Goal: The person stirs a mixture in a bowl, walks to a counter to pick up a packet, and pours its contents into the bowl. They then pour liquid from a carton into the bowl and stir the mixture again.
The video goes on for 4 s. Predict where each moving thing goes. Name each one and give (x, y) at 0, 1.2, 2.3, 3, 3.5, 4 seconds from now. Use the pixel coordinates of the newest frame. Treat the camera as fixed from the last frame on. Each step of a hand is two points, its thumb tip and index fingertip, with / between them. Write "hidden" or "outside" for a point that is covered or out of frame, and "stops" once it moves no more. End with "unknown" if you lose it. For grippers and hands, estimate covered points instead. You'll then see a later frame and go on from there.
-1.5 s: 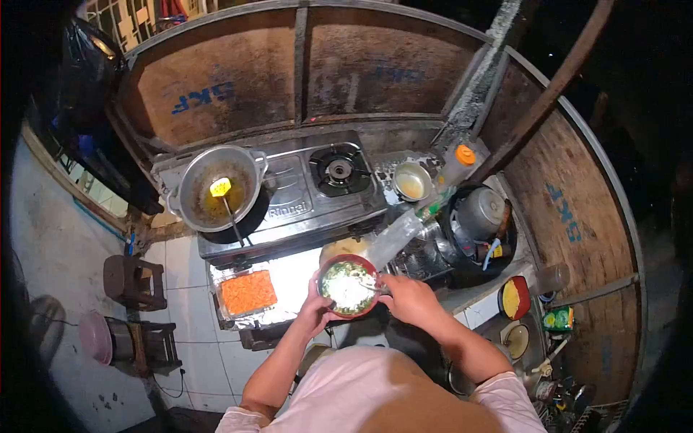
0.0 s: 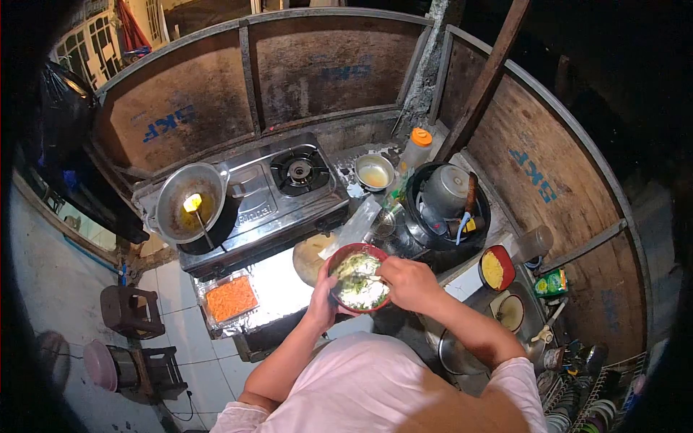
red bowl of green vegetable batter: (358, 278) (346, 269) (346, 273) (342, 270) (336, 271) (344, 276)
metal spoon: (370, 277) (366, 284) (359, 255) (361, 266) (359, 288) (350, 255)
left hand: (335, 278)/(336, 256) (322, 275)/(321, 253) (317, 277)/(316, 256) (320, 275)/(313, 255) (307, 275)/(306, 256) (316, 279)/(313, 258)
right hand: (388, 280)/(384, 272) (395, 294)/(392, 288) (379, 267)/(376, 261) (374, 278)/(371, 272) (389, 298)/(377, 287) (372, 268)/(369, 256)

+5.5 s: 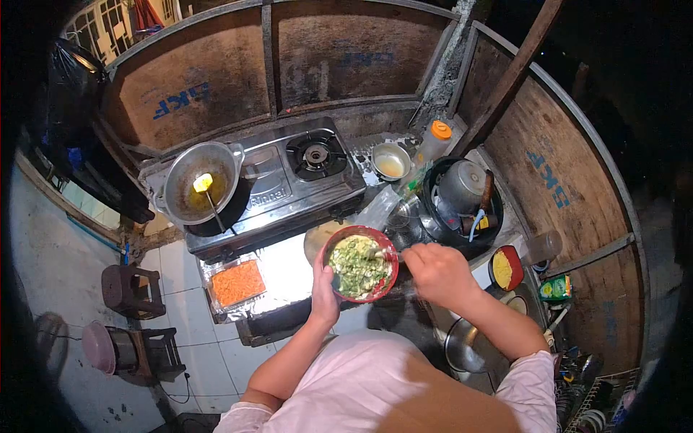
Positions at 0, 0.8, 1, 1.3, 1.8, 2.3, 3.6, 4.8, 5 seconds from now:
red bowl of green vegetable batter: (360, 264) (361, 268) (359, 265) (362, 267) (369, 273) (364, 271) (409, 270) (402, 276) (399, 273)
metal spoon: (384, 254) (383, 271) (377, 259) (382, 252) (383, 271) (379, 280) (441, 262) (423, 252) (402, 279)
left hand: (327, 266)/(327, 247) (327, 265)/(330, 246) (326, 264)/(328, 245) (331, 268)/(333, 248) (336, 270)/(342, 252) (334, 267)/(340, 249) (382, 257)/(387, 242) (376, 258)/(386, 245) (374, 254)/(384, 243)
right hand: (411, 271)/(409, 262) (411, 284)/(397, 271) (404, 270)/(404, 264) (405, 274)/(406, 266) (399, 269)/(402, 265) (401, 290)/(401, 287) (449, 289)/(447, 278) (440, 273)/(437, 258) (428, 285)/(417, 275)

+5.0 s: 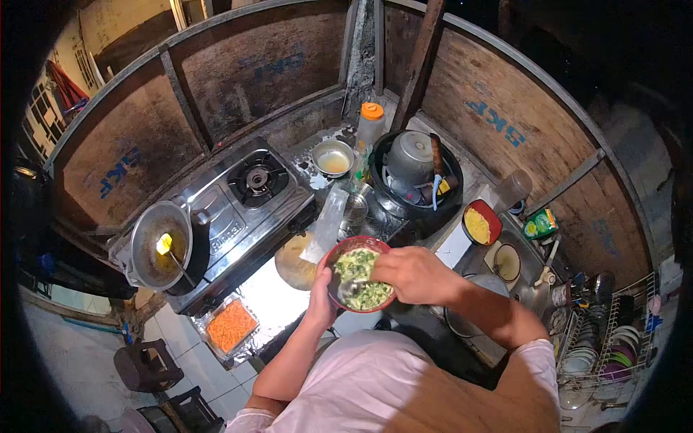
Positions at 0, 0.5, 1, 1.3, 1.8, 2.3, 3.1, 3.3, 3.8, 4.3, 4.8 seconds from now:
red bowl of green vegetable batter: (361, 275) (361, 272) (368, 269) (373, 268) (368, 272) (393, 272) (438, 279) (437, 277) (462, 270) (522, 268) (514, 284)
metal spoon: (362, 283) (376, 265) (392, 253) (391, 249) (385, 276) (417, 286) (453, 273) (453, 285) (491, 267) (540, 275) hidden
left hand: (327, 266)/(337, 250) (328, 264)/(336, 248) (335, 267)/(339, 249) (343, 268)/(344, 250) (334, 268)/(341, 252) (367, 260)/(373, 248) (419, 263)/(426, 252) (416, 257)/(423, 249) (444, 250)/(450, 241) (520, 245)/(519, 252) (516, 269)/(513, 273)
right hand: (391, 280)/(376, 274) (394, 264)/(389, 262) (425, 268)/(411, 253) (413, 271)/(415, 268) (406, 268)/(405, 266) (431, 289)/(431, 289) (464, 291)/(463, 283) (471, 303)/(467, 293) (493, 292)/(495, 284) (542, 281)/(545, 278) (549, 275)/(556, 274)

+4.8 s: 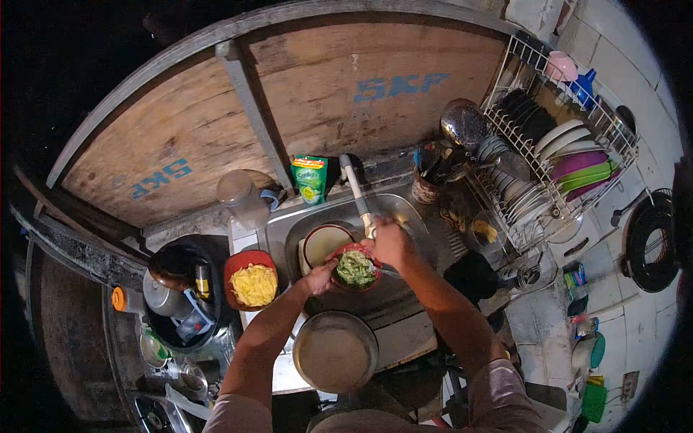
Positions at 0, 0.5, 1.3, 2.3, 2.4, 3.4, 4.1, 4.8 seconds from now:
red bowl of green vegetable batter: (355, 267) (368, 260) (303, 287) outside outside outside outside outside
metal spoon: hidden hidden (324, 281) outside outside outside outside outside
left hand: (336, 259)/(344, 256) (350, 250)/(358, 249) (274, 280)/(284, 269) outside outside outside outside outside
right hand: (367, 237)/(376, 219) (370, 241)/(365, 234) (340, 294)/(343, 287) outside outside outside outside outside

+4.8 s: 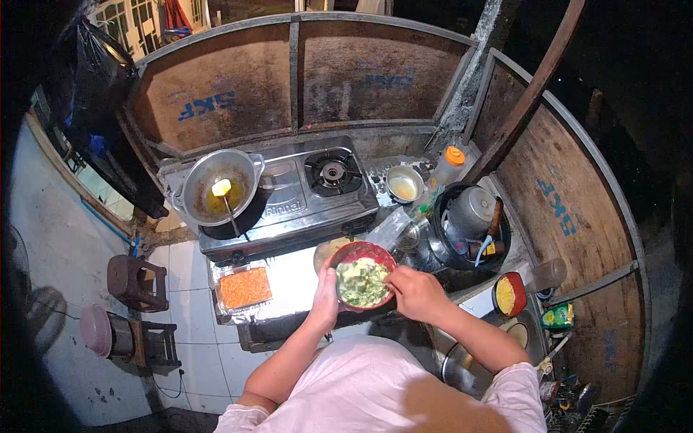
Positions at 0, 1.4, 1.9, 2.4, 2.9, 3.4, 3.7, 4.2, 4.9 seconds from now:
metal spoon: (383, 281) (382, 277) (391, 270) (369, 279) (364, 285) (378, 260) (379, 279) (389, 266) (370, 257)
right hand: (395, 290)/(389, 281) (402, 270)/(404, 267) (409, 287)/(409, 282) (384, 280)/(378, 275) (387, 281)/(382, 276) (400, 268)/(396, 262) (388, 281)/(387, 277) (411, 278)/(405, 269) (395, 267)/(392, 260)

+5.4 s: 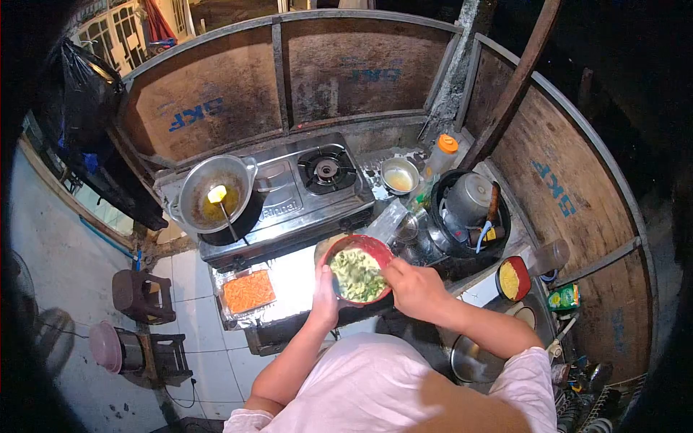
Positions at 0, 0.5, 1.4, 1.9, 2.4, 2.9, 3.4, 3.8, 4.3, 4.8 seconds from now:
metal spoon: (374, 277) (386, 249) (381, 265) (380, 277) (383, 250) (368, 285) (377, 257) (387, 286) (374, 260) (374, 292)
right hand: (396, 286)/(387, 276) (406, 264)/(405, 258) (397, 278)/(399, 273) (400, 296)/(396, 287) (405, 272)/(401, 265) (401, 298)/(393, 290) (395, 271)/(389, 257) (419, 288)/(413, 281) (391, 269)/(393, 265) (392, 279)/(392, 275)

